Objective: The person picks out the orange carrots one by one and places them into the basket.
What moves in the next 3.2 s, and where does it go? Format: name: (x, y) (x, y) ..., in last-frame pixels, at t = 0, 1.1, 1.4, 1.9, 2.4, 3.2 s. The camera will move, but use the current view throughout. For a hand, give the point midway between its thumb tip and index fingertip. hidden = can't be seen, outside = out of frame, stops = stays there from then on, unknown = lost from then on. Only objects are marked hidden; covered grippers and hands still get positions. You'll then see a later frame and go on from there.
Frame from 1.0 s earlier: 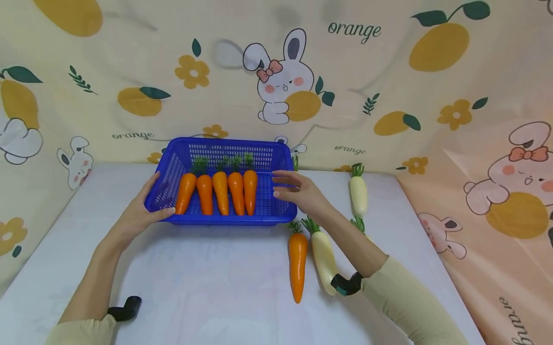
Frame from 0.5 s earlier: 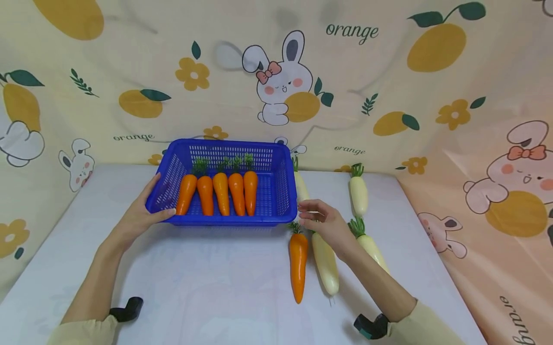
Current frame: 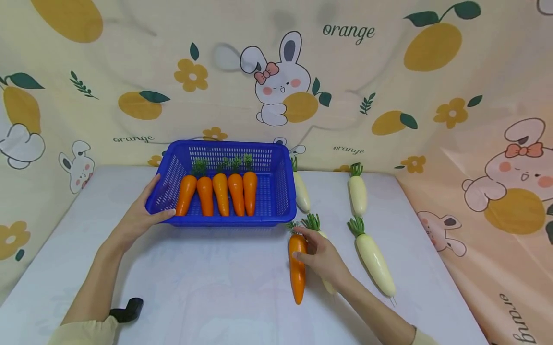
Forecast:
orange carrot with green leaves: (297, 264) (302, 254) (311, 224) (291, 190) (267, 182) (260, 188)
right hand: (298, 242) (303, 235) (314, 206) (294, 172) (268, 165) (264, 173)

